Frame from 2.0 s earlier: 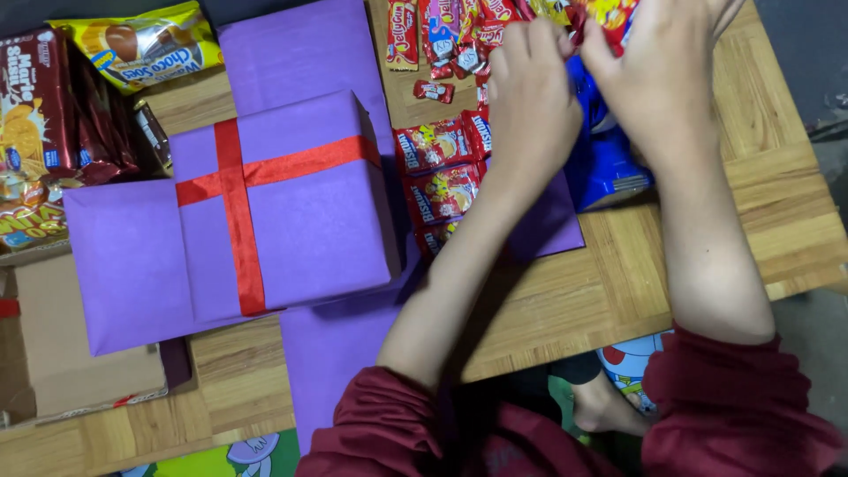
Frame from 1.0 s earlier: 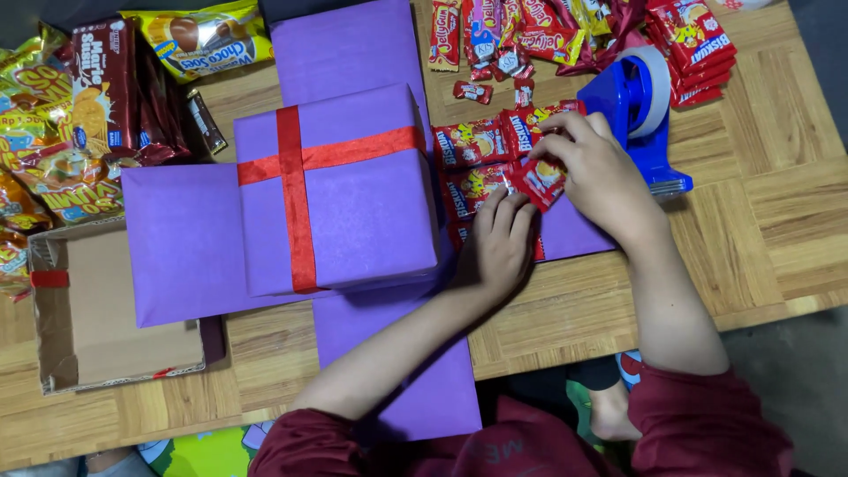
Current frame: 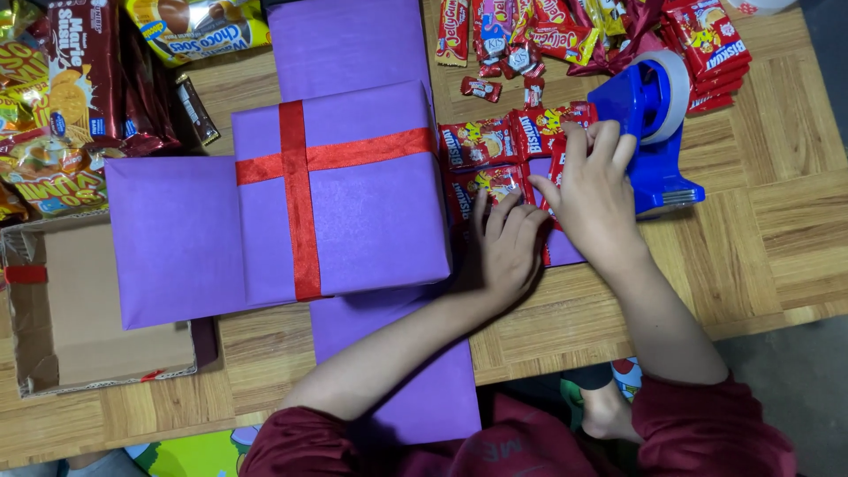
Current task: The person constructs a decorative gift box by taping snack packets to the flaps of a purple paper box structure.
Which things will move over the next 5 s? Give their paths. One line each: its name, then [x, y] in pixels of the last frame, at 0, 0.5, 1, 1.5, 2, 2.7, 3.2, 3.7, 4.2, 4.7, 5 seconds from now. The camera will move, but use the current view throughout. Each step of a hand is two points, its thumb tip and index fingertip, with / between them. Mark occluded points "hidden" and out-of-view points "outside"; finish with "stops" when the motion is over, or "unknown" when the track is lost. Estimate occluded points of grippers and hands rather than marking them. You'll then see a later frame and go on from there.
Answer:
left hand: [536, 242]/[545, 212] [532, 245]/[542, 223] [537, 241]/[550, 215] [541, 240]/[554, 206] [560, 242]/[563, 224] [546, 243]/[556, 222] [545, 240]/[552, 222] [544, 239]/[550, 222] [546, 245]/[558, 210] stops
right hand: [536, 177]/[569, 131] [563, 211]/[536, 133] [566, 174]/[540, 150] [576, 165]/[543, 152] [660, 133]/[672, 139] [672, 208]/[676, 200] [671, 225]/[671, 215] [670, 231]/[671, 226] [626, 138]/[629, 121] [566, 141]/[565, 142] [569, 145]/[568, 151]

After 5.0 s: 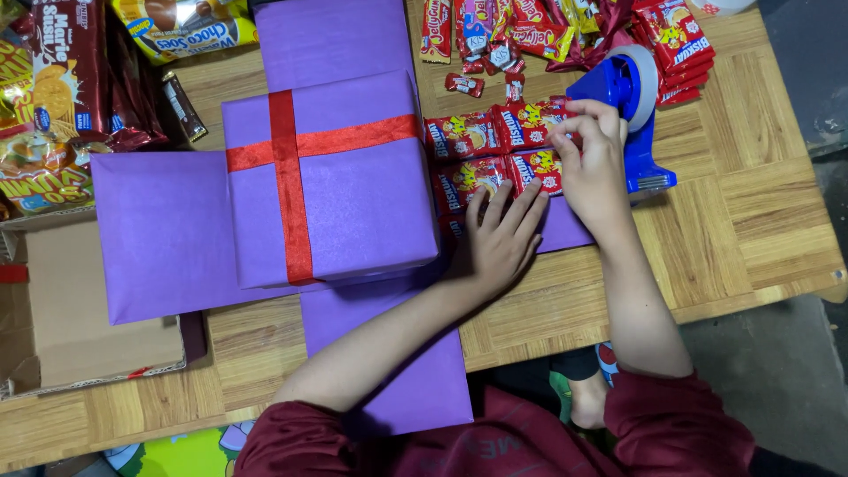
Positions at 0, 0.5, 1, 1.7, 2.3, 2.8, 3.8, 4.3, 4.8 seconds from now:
right hand: [555, 133]/[554, 138] [551, 142]/[551, 126] [556, 144]/[572, 114] [550, 152]/[568, 112] [549, 148]/[539, 138] [553, 146]/[538, 143] [562, 141]/[536, 135] [547, 134]/[542, 129] [591, 118]/[586, 117]

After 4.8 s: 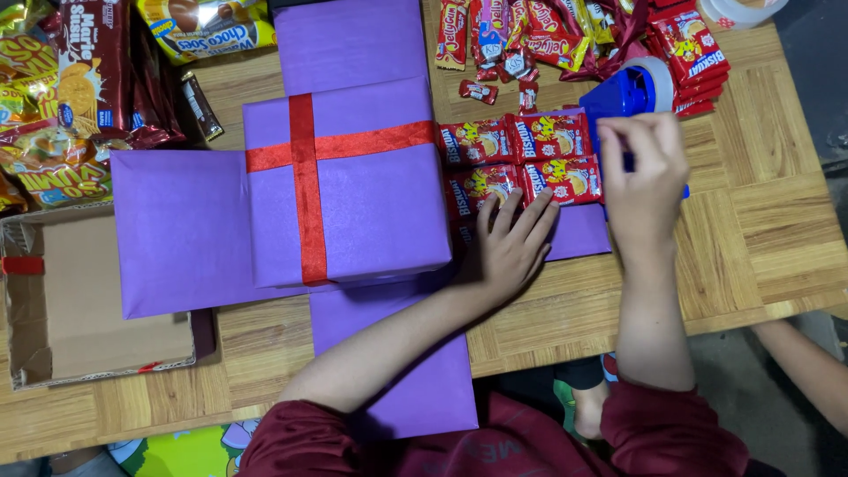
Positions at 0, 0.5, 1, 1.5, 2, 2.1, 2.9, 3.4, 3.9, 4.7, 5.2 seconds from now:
right hand: [606, 129]/[602, 129] [659, 176]/[666, 175] [670, 209]/[675, 202] [670, 225]/[671, 214] [671, 223]/[675, 216] [672, 230]/[676, 222] [579, 102]/[585, 57] [561, 96]/[562, 91] [557, 113]/[569, 66] [558, 105]/[565, 75] [563, 114]/[561, 110]

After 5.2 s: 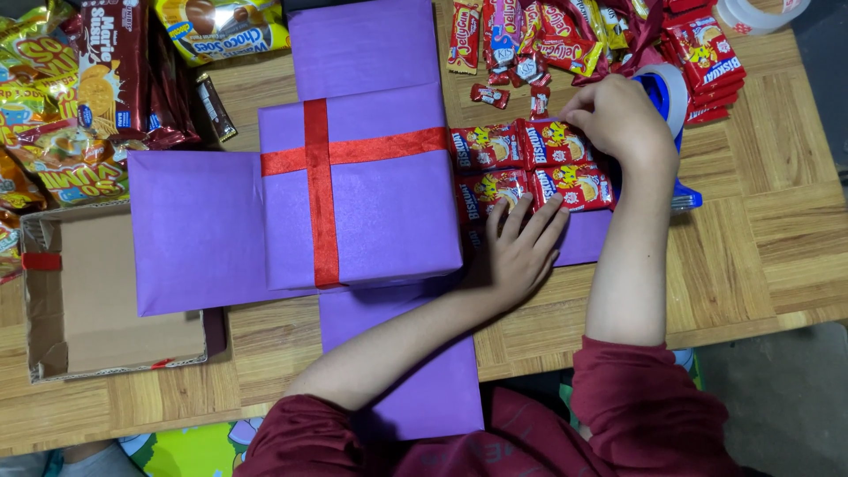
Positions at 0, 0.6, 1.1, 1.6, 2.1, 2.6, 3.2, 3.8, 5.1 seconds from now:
left hand: [552, 246]/[562, 206] [552, 246]/[561, 205] [556, 251]/[566, 210] [555, 251]/[566, 210] [555, 251]/[567, 211] [555, 250]/[566, 210] [556, 251]/[567, 211] [555, 252]/[567, 211] [683, 38]/[673, 48]
right hand: [574, 118]/[572, 115] [570, 127]/[566, 122] [566, 125]/[563, 136] [565, 118]/[560, 125] [559, 111]/[553, 119] [560, 113]/[552, 120] [562, 116]/[555, 117] [557, 114]/[552, 114] [677, 88]/[719, 41]

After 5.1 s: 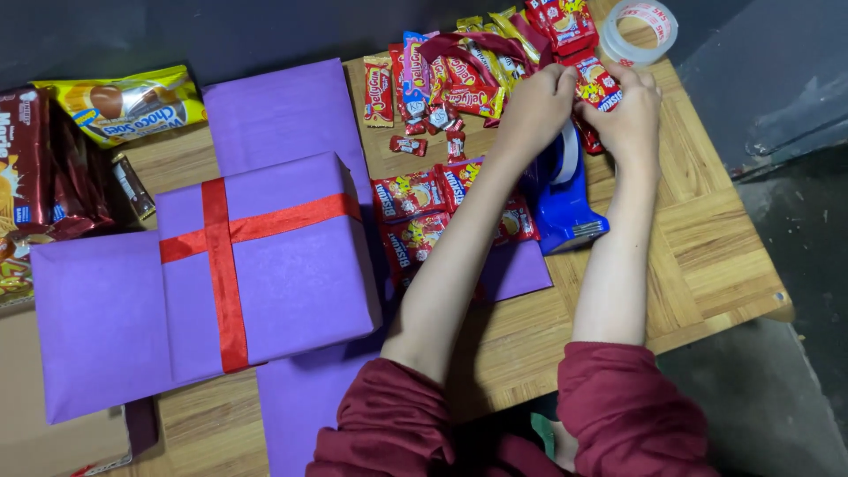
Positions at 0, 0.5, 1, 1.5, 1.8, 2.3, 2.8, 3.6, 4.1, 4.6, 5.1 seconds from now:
red Biskuat biscuit packet: [599, 87] [583, 79] [475, 200] [462, 218] [473, 200] [487, 241] [503, 269] stops
left hand: [570, 73]/[568, 80] [551, 172]/[577, 147] [508, 317]/[504, 305] [517, 345]/[511, 342] [508, 357]/[523, 341] [510, 355]/[519, 340] [511, 356]/[522, 342] [503, 321]/[511, 305] [499, 318]/[507, 297] [496, 312]/[504, 280] [491, 298]/[504, 276]
right hand: [583, 111]/[611, 68] [577, 125]/[603, 55] [467, 189]/[497, 160] [516, 219]/[439, 215] [491, 216]/[459, 183] [495, 273]/[478, 222] [520, 290]/[511, 252] [580, 216]/[583, 214] [583, 238]/[587, 243] [578, 273]/[579, 260] [474, 220]/[461, 211]

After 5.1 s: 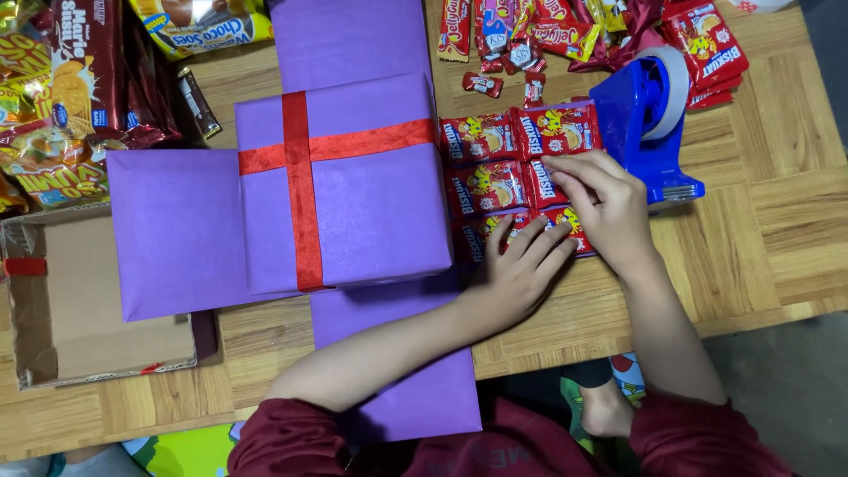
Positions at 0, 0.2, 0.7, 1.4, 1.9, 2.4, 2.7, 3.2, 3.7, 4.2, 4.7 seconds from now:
right hand: [557, 173]/[545, 162] [564, 181]/[558, 159] [560, 188]/[551, 187] [580, 201]/[581, 180] [587, 205]/[607, 165] [581, 213]/[594, 197] [579, 212]/[592, 193] [580, 202]/[574, 207] [574, 201]/[570, 208] [579, 194]/[574, 202] [576, 186]/[574, 165]

